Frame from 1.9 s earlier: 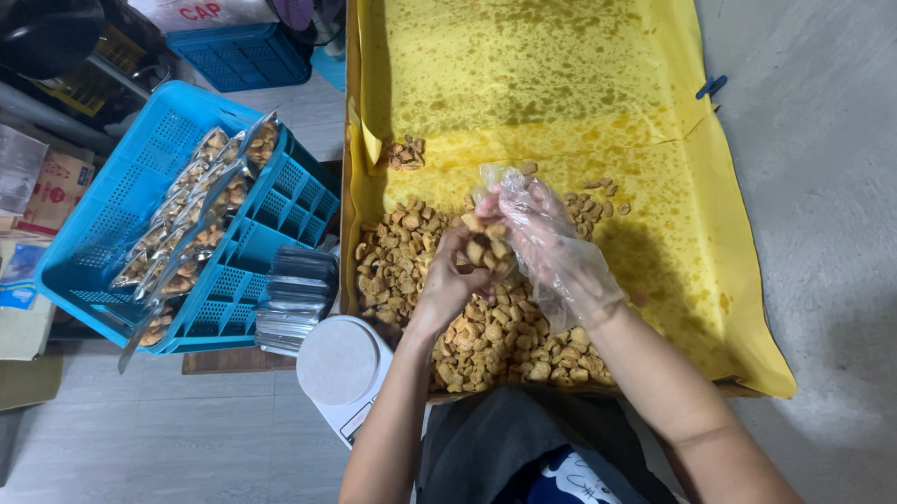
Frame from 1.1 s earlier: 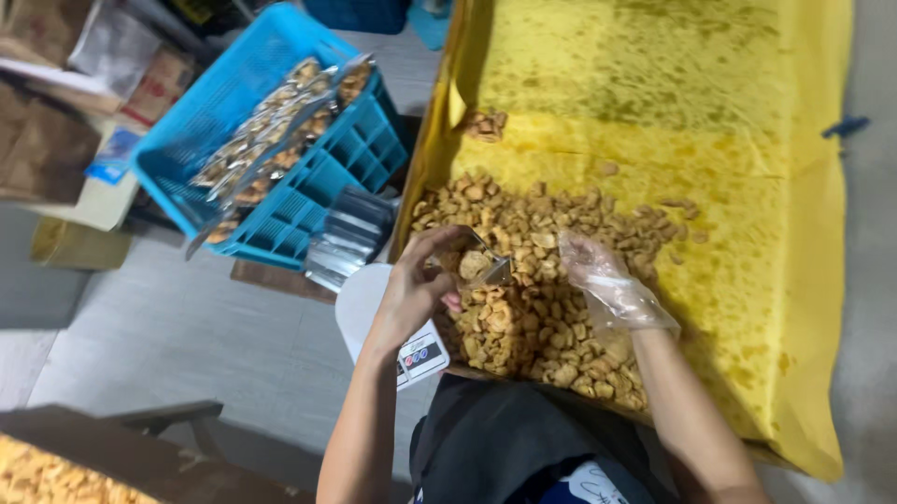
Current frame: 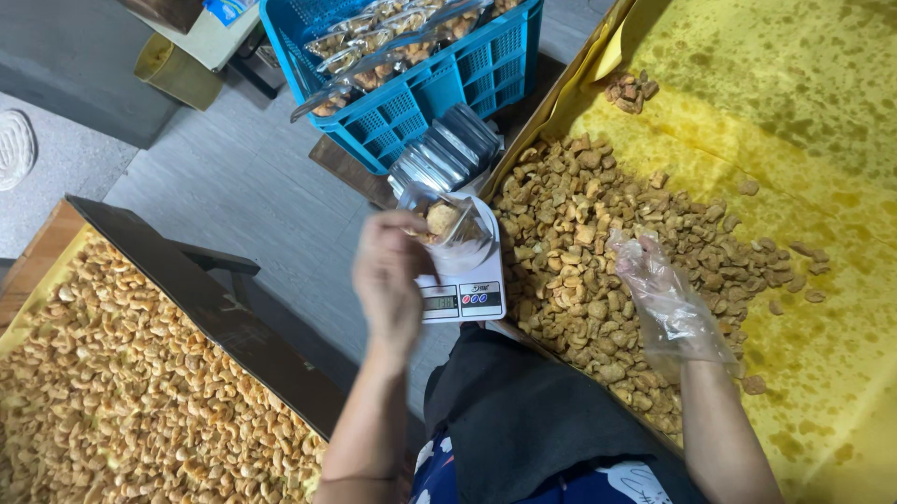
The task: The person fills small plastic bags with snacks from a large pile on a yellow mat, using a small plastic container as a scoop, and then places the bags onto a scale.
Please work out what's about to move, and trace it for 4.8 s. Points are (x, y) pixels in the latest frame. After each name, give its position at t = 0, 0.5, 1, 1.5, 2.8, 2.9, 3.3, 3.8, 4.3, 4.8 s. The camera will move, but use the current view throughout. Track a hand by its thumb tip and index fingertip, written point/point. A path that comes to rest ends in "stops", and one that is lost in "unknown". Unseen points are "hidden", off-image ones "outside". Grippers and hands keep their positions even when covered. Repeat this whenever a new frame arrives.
clear zip pouch of snacks: (451, 232) (439, 234) (439, 234) (431, 242) (438, 238) (436, 238) (434, 245) (432, 236) (458, 205) (580, 123)
left hand: (398, 236)/(424, 227) (681, 359)/(696, 344) (574, 374)/(570, 355) (459, 270)/(376, 221) (463, 271)/(375, 211) (467, 269)/(385, 209) (466, 265)/(389, 209) (440, 282)/(378, 204) (437, 171)/(428, 172) (540, 43)/(516, 58)
right hand: (617, 265)/(615, 245) (577, 314)/(568, 263) (553, 230)/(540, 196) (435, 229)/(431, 215) (415, 257)/(369, 215) (417, 297)/(400, 260) (424, 239)/(430, 212) (625, 244)/(626, 224) (580, 267)/(547, 275) (655, 209)/(617, 191)

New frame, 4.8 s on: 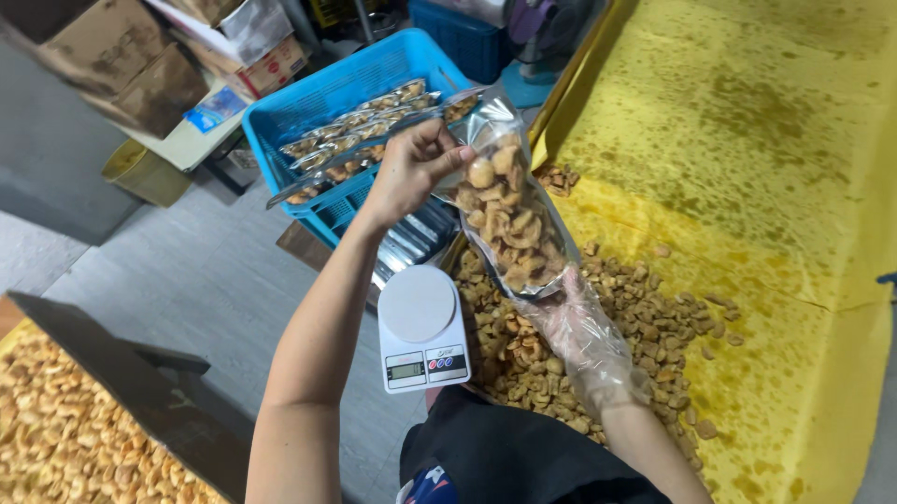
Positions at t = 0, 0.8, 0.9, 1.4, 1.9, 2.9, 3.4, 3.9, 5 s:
clear zip pouch of snacks: (507, 204) (695, 288) (716, 296) (698, 302) (682, 301) (607, 273) (592, 265) (584, 259) (559, 356)
left hand: (471, 150)/(455, 160) (509, 268)/(518, 244) (516, 283)/(526, 268) (514, 297)/(530, 288) (532, 287)/(534, 284) (654, 253)/(662, 261) (617, 251)/(641, 227) (606, 222)/(600, 218) (559, 297)/(552, 291)
right hand: (573, 266)/(545, 256) (705, 315)/(675, 283) (717, 331)/(697, 299) (712, 339)/(690, 310) (712, 341)/(689, 310) (649, 310)/(610, 289) (641, 313)/(607, 287) (633, 312)/(601, 291) (672, 312)/(602, 263)

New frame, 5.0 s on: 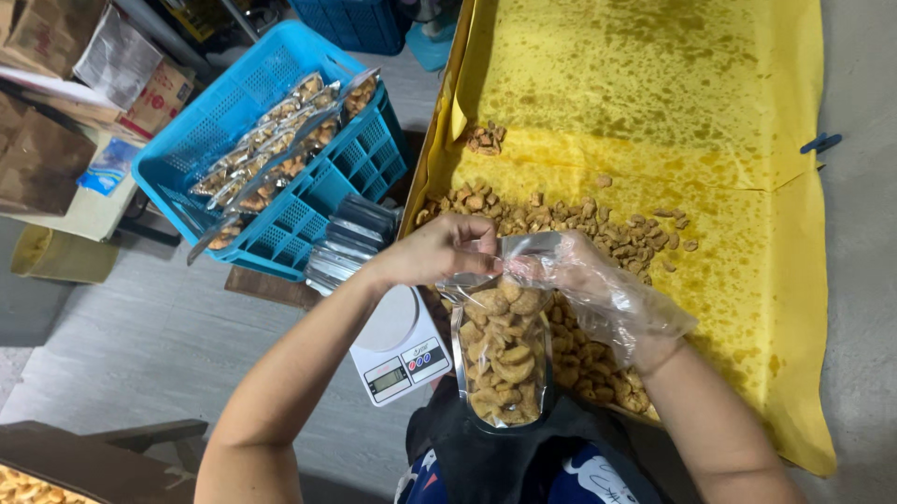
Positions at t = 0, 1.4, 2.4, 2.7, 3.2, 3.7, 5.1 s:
clear zip pouch of snacks: (500, 336) (495, 352) (483, 351) (405, 293) (143, 148) (211, 215) (232, 221)
left hand: (492, 272)/(483, 268) (503, 257)/(501, 260) (427, 299)/(440, 266) (352, 249)/(371, 241) (86, 150)/(85, 117) (182, 224)/(178, 200) (316, 285)/(319, 284)
right hand: (591, 265)/(517, 229) (511, 268)/(497, 269) (485, 267)/(473, 266) (382, 221)/(372, 226) (125, 94)/(98, 73) (198, 187)/(189, 188) (442, 246)/(439, 238)

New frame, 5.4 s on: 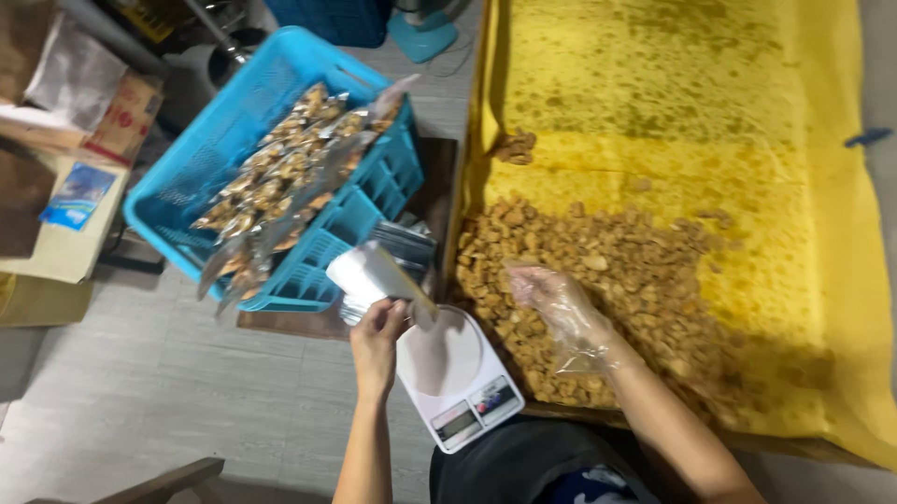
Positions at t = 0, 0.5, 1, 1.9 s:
empty silver zip pouch: (378, 284) (578, 276) (595, 262) (610, 265)
left hand: (401, 306)/(404, 308) (606, 309)/(596, 310) (609, 308)/(616, 298) (586, 298)/(593, 243)
right hand: (523, 289)/(508, 266) (625, 297)/(611, 304) (606, 304)/(601, 309) (619, 273)/(610, 284)

